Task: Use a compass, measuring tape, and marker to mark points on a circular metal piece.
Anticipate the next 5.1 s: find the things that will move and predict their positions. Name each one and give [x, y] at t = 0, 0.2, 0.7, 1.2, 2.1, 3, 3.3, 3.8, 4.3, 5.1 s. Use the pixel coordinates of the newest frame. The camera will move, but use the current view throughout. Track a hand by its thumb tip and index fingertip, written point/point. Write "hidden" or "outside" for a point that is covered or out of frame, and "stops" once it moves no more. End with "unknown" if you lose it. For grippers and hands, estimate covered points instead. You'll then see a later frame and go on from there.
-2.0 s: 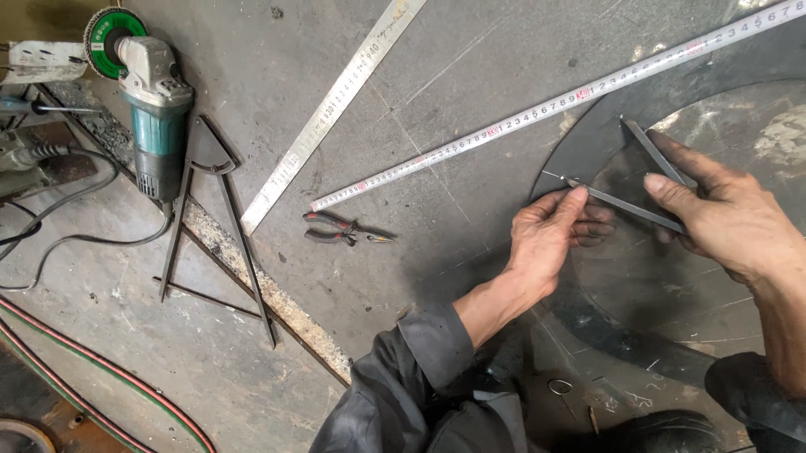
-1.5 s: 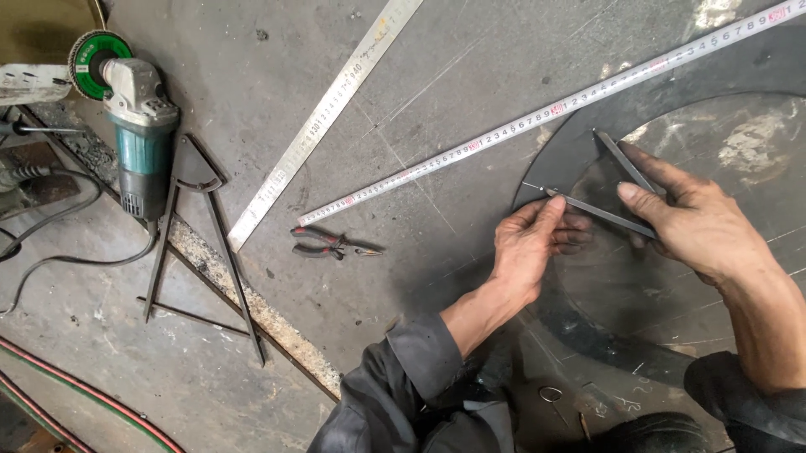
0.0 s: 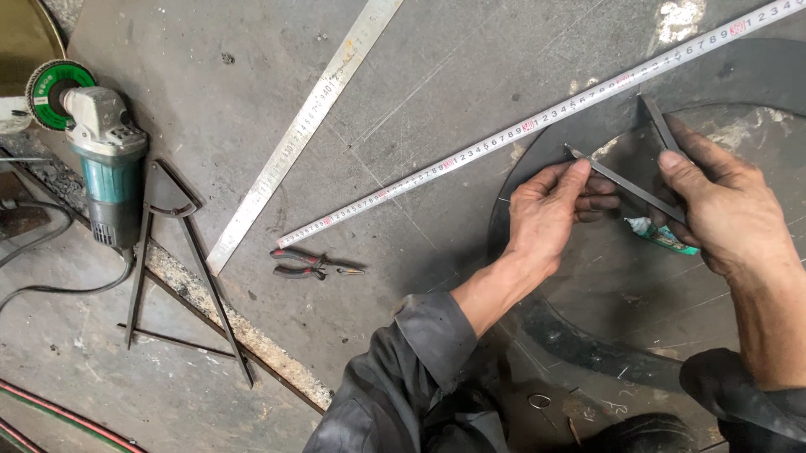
small steel divider compass: [645, 195] [647, 193] [644, 196] [641, 198] [610, 228] [538, 304] [546, 295] [545, 277] [462, 269] [559, 262]
red and black needle-nose pliers: [316, 264] [316, 264] [316, 264] [316, 264] [316, 264] [316, 264] [368, 269] [452, 277] [533, 285] [599, 260]
left hand: [583, 165]/[596, 171] [584, 165]/[598, 172] [583, 166]/[598, 174] [579, 166]/[595, 176] [565, 186]/[578, 190] [408, 277]/[405, 253] [363, 266]/[356, 250] [545, 292]/[539, 265] [484, 281]/[476, 268] [538, 276]/[527, 268]
right hand: [665, 157]/[667, 132] [667, 158]/[672, 130] [662, 160]/[675, 129] [659, 164]/[679, 132] [650, 196]/[657, 173] [551, 313]/[545, 304] [560, 303]/[550, 297] [549, 302]/[537, 290] [528, 308]/[542, 285] [580, 315]/[641, 266]

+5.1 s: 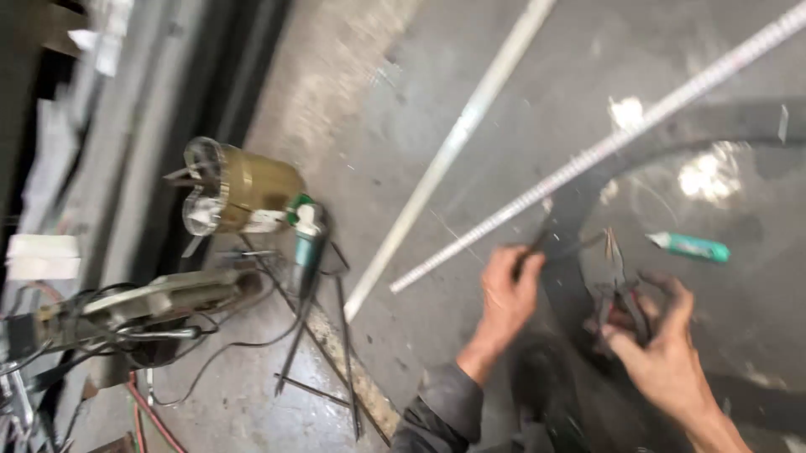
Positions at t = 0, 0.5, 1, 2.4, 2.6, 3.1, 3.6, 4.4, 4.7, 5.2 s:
small steel divider compass: [552, 254] [565, 260] [560, 274] [638, 239] [635, 230] stops
red and black needle-nose pliers: [618, 287] [607, 289] [607, 305] [620, 328] stops
white measuring tape: [589, 160] [589, 160] [589, 160] [544, 174] [542, 173] [544, 171] [545, 174] [550, 178] [555, 179] [560, 180]
left hand: [538, 264]/[532, 261] [561, 271]/[555, 262] [560, 278]/[555, 270] [552, 207]/[548, 197] stops
right hand: [611, 334]/[654, 288] [596, 315]/[623, 282] [600, 319]/[626, 289] [604, 249]/[644, 207] [603, 243]/[637, 198] [601, 244]/[633, 201] stops

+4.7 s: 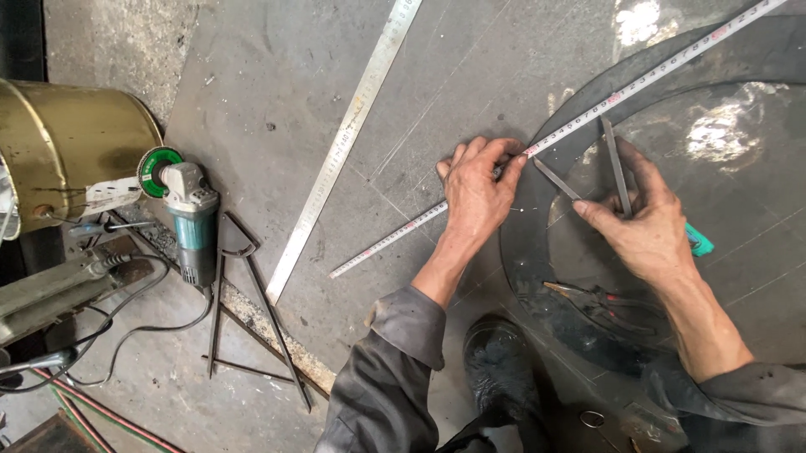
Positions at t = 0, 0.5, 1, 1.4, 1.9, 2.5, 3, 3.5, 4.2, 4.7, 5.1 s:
small steel divider compass: [622, 189] [624, 187] [624, 187] [624, 185] [623, 186] [622, 186] [622, 187] [624, 188] [652, 171] stops
white measuring tape: [539, 147] [541, 146] [543, 146] [541, 146] [541, 146] [539, 148] [539, 147] [543, 147] [468, 147] stops
left hand: [524, 161]/[518, 148] [525, 161]/[519, 149] [526, 162]/[521, 150] [528, 162]/[521, 150] [526, 164]/[521, 151] [525, 164]/[518, 153] [524, 164]/[517, 152] [526, 161]/[521, 149] [542, 194]/[544, 184] [564, 179]/[579, 178] [575, 180]/[591, 179]
right hand: [581, 207]/[620, 144] [583, 205]/[621, 146] [584, 206]/[624, 147] [584, 207]/[624, 147] [585, 206]/[623, 147] [582, 208]/[621, 150] [582, 207]/[621, 149] [586, 207]/[627, 149] [607, 197]/[647, 131] stops

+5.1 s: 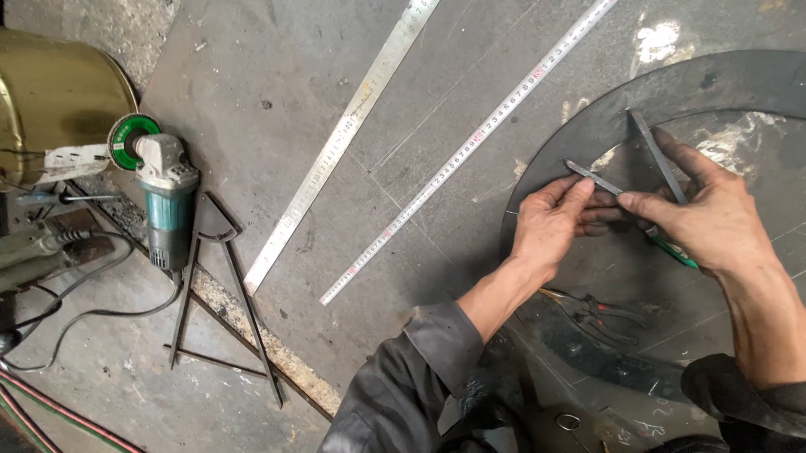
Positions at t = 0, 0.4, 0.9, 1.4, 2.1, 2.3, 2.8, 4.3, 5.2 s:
small steel divider compass: [666, 176] [672, 174] [673, 176] [671, 175] [670, 176] [671, 177] [672, 178] outside [790, 383]
left hand: [586, 183]/[599, 183] [591, 187]/[604, 189] [588, 188]/[601, 189] [586, 187]/[598, 190] [586, 187]/[598, 191] [587, 186]/[598, 192] [588, 186]/[600, 193] [575, 270]/[574, 254] [510, 275]/[516, 271]
right hand: [623, 204]/[663, 139] [627, 204]/[668, 140] [627, 206]/[669, 143] [626, 204]/[667, 142] [624, 203]/[660, 141] [625, 205]/[662, 144] [627, 205]/[664, 145] outside unknown

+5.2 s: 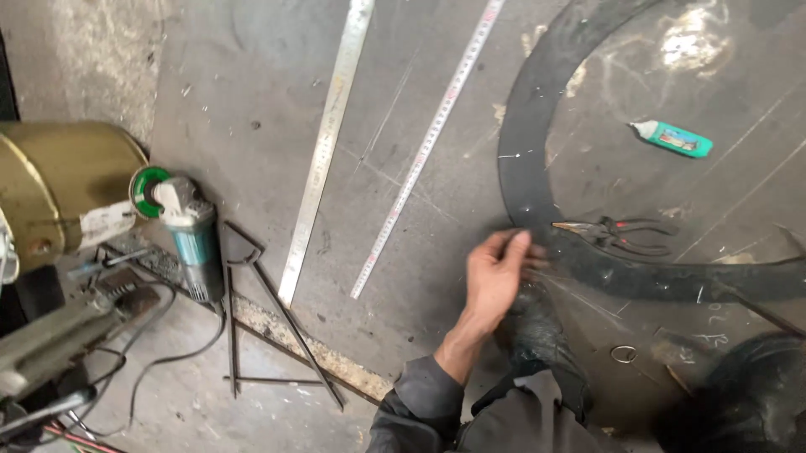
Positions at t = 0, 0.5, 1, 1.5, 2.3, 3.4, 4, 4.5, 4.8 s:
small steel divider compass: outside [644, 205] [702, 199] [720, 129] [616, 163] [619, 164] [617, 169] [618, 172] [622, 174]
dark oval metal ring: [680, 132] [685, 137] [716, 173] [704, 176] stops
left hand: [522, 236]/[529, 232] [557, 234]/[493, 200] [555, 211]/[506, 157] [569, 176]/[558, 155] [553, 167]/[571, 166] [558, 166]/[575, 168] [558, 171]/[575, 172] stops

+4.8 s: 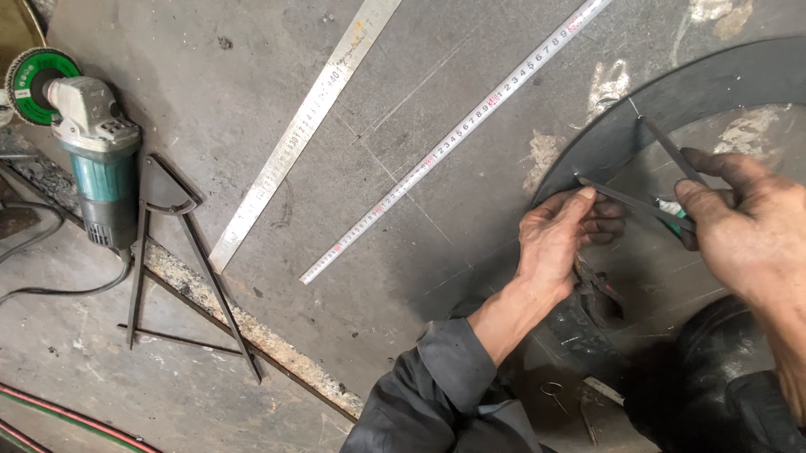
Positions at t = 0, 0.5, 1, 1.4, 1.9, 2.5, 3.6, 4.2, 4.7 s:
small steel divider compass: [651, 210] [651, 213] [650, 213] [651, 214] [644, 216] [607, 261] [604, 252] stops
left hand: [588, 192]/[599, 198] [589, 194]/[601, 202] [587, 194]/[598, 200] [587, 194]/[597, 201] [583, 197]/[593, 205] [547, 250]/[559, 256] [551, 250]/[567, 251] stops
right hand: [686, 189]/[699, 162] [688, 190]/[699, 166] [685, 191]/[697, 165] [687, 193]/[699, 167] [682, 197]/[697, 173] [637, 243]/[639, 216] [631, 236]/[636, 208] stops

